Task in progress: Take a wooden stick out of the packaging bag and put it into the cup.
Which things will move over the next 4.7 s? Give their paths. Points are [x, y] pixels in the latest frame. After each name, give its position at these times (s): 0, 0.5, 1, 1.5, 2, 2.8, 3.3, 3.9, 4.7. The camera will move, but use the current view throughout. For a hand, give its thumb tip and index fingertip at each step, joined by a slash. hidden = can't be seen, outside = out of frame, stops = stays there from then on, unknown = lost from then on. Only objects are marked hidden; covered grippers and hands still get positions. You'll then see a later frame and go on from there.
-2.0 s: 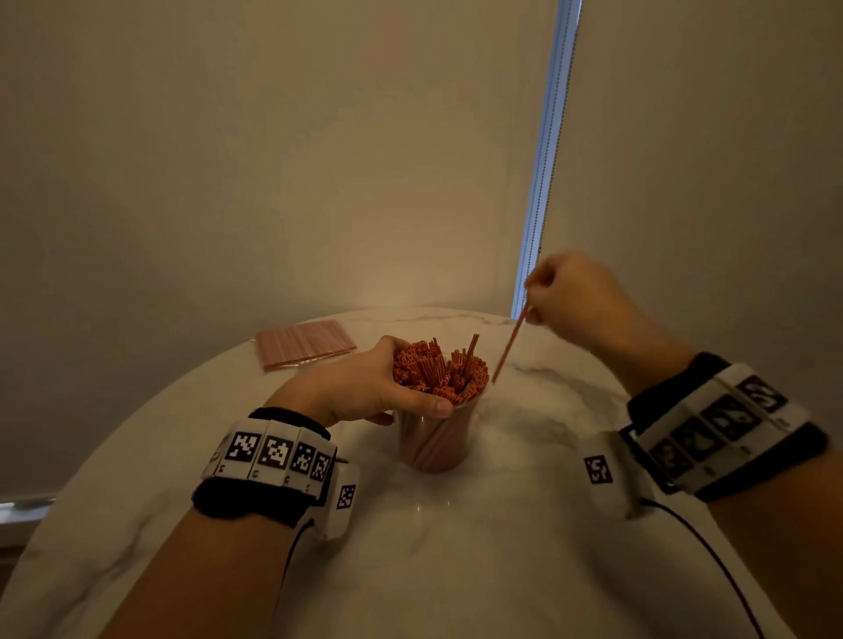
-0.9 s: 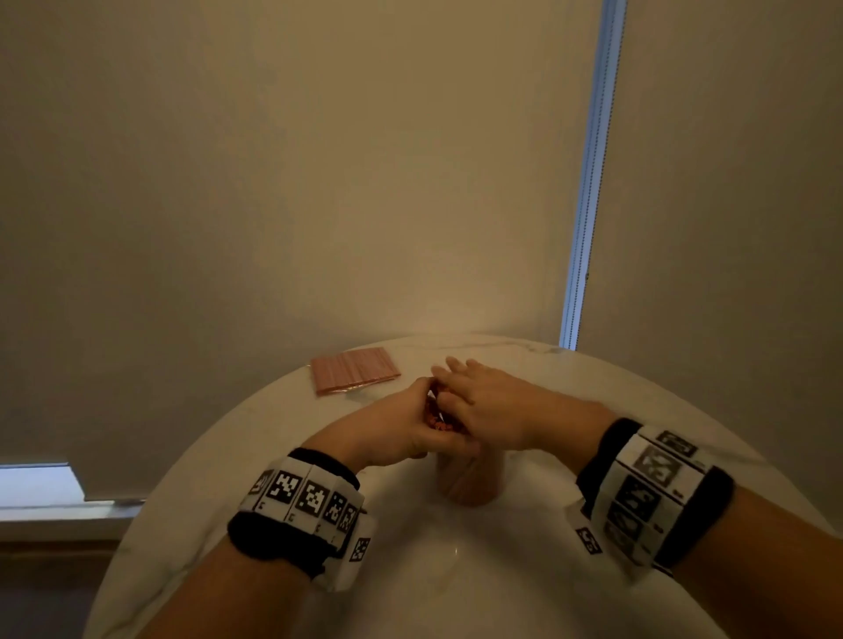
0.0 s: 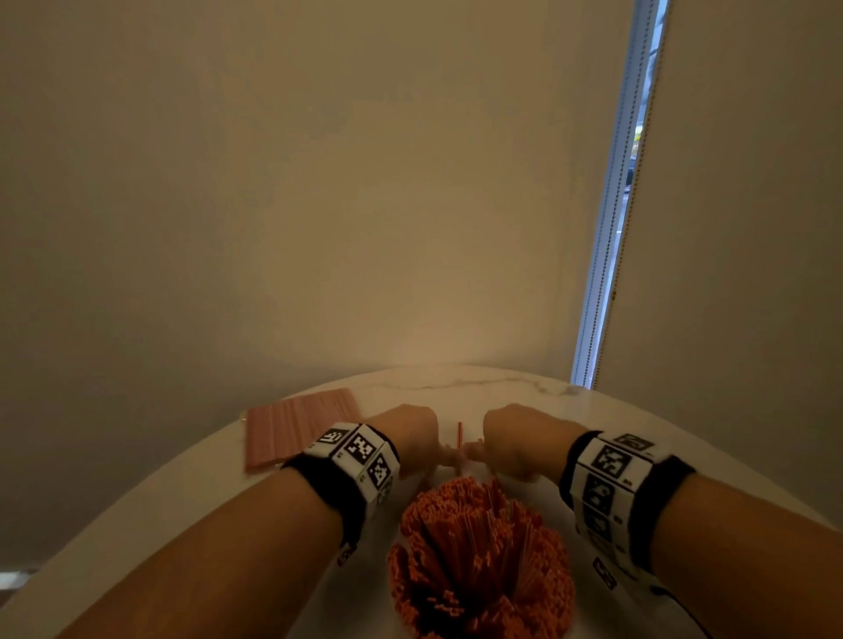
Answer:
single red stick: [460, 445] [436, 457] [370, 420] [406, 452] [336, 490] [413, 425] [430, 382] hidden hidden
pair of red sticks: hidden [521, 498] [406, 521] [488, 509] [588, 495] [442, 420] [452, 382] hidden hidden
left hand: [467, 460]/[424, 464] [424, 465]/[414, 463] [384, 439]/[377, 449] [413, 457]/[402, 473] [363, 433]/[382, 468] [418, 431]/[483, 439] [520, 462]/[521, 449] outside/[426, 464] outside/[438, 500]
right hand: [469, 455]/[505, 461] [511, 488]/[530, 492] [458, 483]/[457, 476] [511, 493]/[513, 493] [572, 494]/[586, 488] [444, 511]/[437, 477] [405, 402]/[401, 391] [487, 478]/[475, 459] [463, 578]/[443, 517]

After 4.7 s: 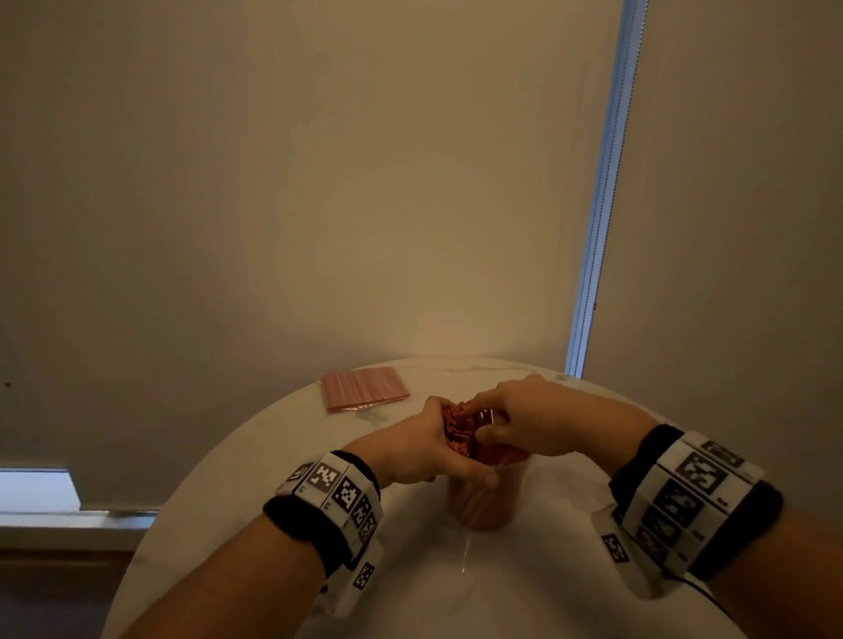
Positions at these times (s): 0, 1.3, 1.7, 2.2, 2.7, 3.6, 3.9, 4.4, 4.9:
clear plastic bag of red sticks: [365, 387] [365, 387] [379, 384] [395, 399] [376, 467] [367, 602] [366, 601] [366, 600] [361, 577]
left hand: [498, 479]/[462, 410] [434, 447]/[413, 404] [386, 394]/[373, 399] [383, 411]/[378, 401] [359, 411]/[352, 426] [366, 555]/[392, 509] [367, 559]/[387, 507] [369, 558]/[385, 505] [353, 532]/[354, 500]
right hand: [475, 430]/[465, 411] [444, 425]/[437, 410] [477, 405]/[469, 402] [475, 385]/[475, 394] [433, 434]/[433, 433] [430, 554]/[439, 547] [414, 542]/[410, 520] [442, 602]/[432, 574] outside

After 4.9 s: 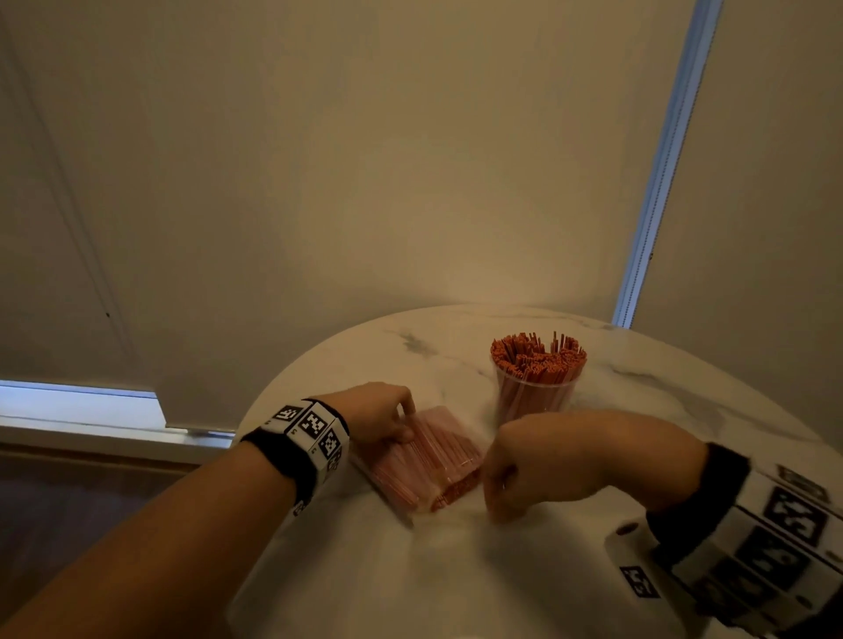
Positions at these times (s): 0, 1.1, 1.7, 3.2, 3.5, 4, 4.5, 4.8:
clear plastic bag of red sticks: [421, 464] [400, 443] [381, 400] [397, 360] stops
bundle of red sticks: hidden [461, 451] [466, 338] [513, 280] [522, 279] [572, 261] [556, 310] [552, 317]
left hand: [411, 435]/[411, 412] [393, 389]/[393, 398] [372, 342]/[353, 342] [496, 244]/[485, 278] [506, 245]/[502, 281] [529, 253]/[533, 273] [554, 381]/[533, 327] [556, 376]/[548, 337]
right hand: [486, 505]/[489, 511] [488, 473]/[495, 468] [484, 375]/[494, 394] [530, 254]/[543, 280] [541, 241]/[547, 257] [564, 234]/[563, 269] [534, 303]/[547, 307] [526, 317]/[545, 323]

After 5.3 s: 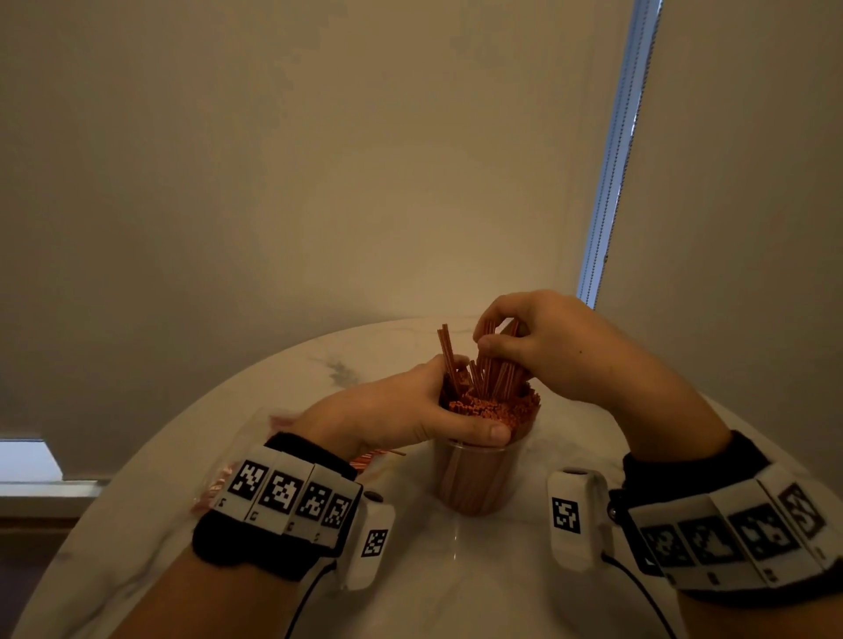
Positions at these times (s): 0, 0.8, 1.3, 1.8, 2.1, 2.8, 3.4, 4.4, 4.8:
clear plastic bag of red sticks: [270, 437] [270, 437] [270, 437] [270, 437] [270, 437] [270, 437] [270, 437] [299, 468] [300, 471]
bundle of red sticks: [498, 369] [484, 381] [477, 386] [486, 385] hidden hidden hidden hidden hidden
left hand: [502, 435]/[504, 383] [501, 453]/[487, 375] [500, 450]/[488, 372] [485, 462]/[469, 359] [482, 459]/[464, 372] [485, 457]/[457, 358] [457, 423]/[428, 335] [295, 488]/[297, 457] [297, 485]/[301, 450]
right hand: [477, 330]/[471, 334] [474, 366]/[485, 362] [448, 352]/[437, 339] [475, 333]/[478, 355] [470, 374]/[476, 363] [466, 418]/[454, 392] [454, 345]/[441, 350] [352, 445]/[360, 450] [364, 473]/[370, 477]

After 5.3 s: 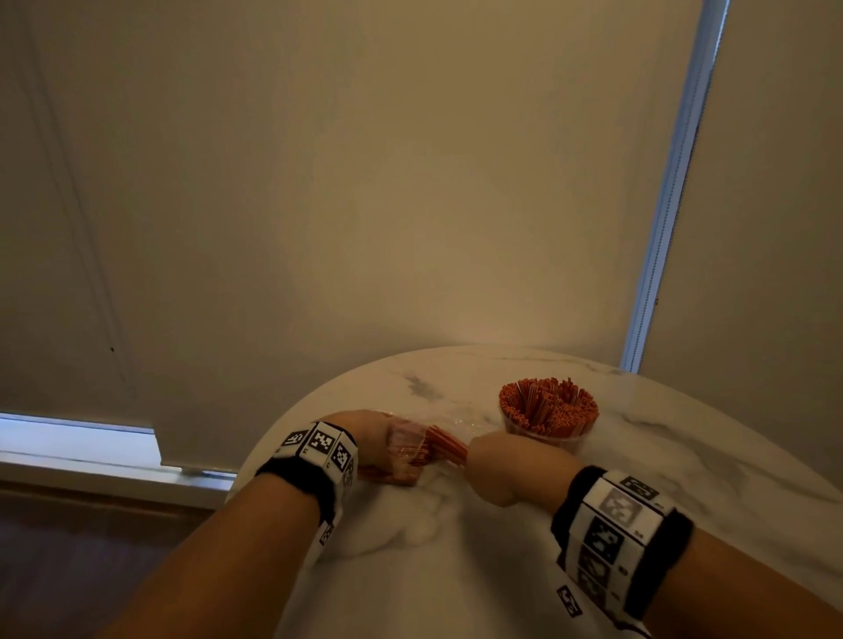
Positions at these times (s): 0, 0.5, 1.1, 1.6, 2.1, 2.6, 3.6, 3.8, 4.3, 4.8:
clear plastic bag of red sticks: [399, 455] [457, 437] stops
bundle of red sticks: [450, 448] [482, 404] [424, 340] [454, 342] [466, 310] [503, 333] [541, 335] [540, 311] [581, 344] [563, 357]
single red stick: hidden hidden [464, 369] [496, 317] hidden hidden hidden hidden hidden hidden
left hand: [403, 470]/[396, 441] [465, 378]/[441, 450] [417, 296]/[434, 315] [454, 280]/[464, 315] [449, 271]/[473, 301] [475, 267]/[475, 276] [528, 310]/[523, 329] [515, 295]/[518, 314] [564, 403]/[527, 355] [564, 441]/[550, 375]
right hand: [483, 471]/[482, 472] [502, 449]/[506, 457] [478, 386]/[471, 393] [498, 332]/[506, 349] [483, 335]/[493, 335] [513, 352]/[515, 358] [551, 282]/[563, 309] [553, 272]/[552, 306] [568, 308]/[586, 333] [543, 325]/[557, 344]

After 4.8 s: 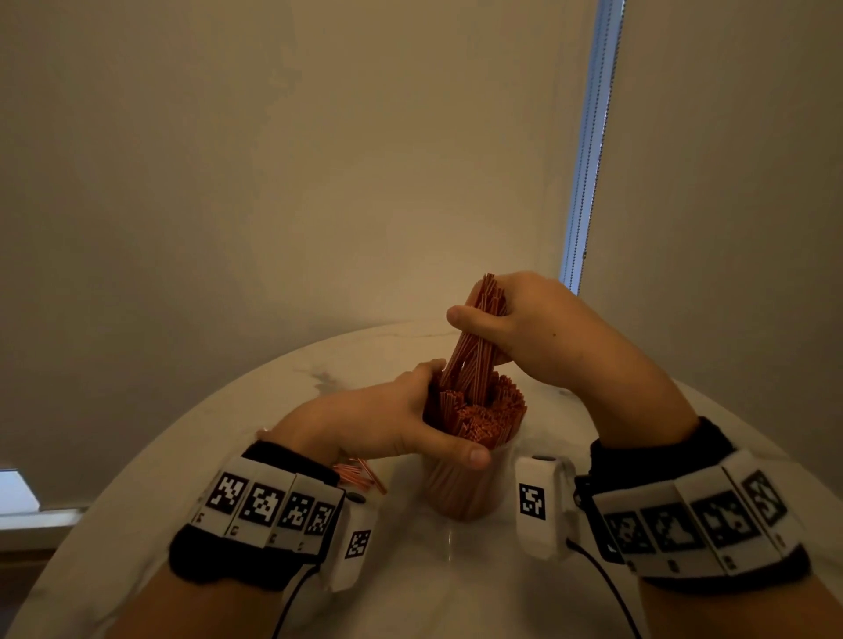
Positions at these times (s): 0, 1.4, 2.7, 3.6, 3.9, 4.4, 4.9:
bundle of red sticks: [476, 345] [464, 368] [466, 365] [460, 386] [456, 389] [457, 383] hidden
left hand: [483, 458]/[467, 364] [481, 453]/[483, 377] [482, 454]/[454, 372] [482, 451]/[451, 369] [479, 450]/[452, 370] [480, 452]/[445, 356] [479, 452]/[444, 369]
right hand: [445, 306]/[468, 327] [441, 351]/[442, 341] [459, 320]/[457, 318] [445, 368]/[434, 357] [433, 375]/[439, 357] [435, 329]/[427, 318] [444, 384]/[447, 389]

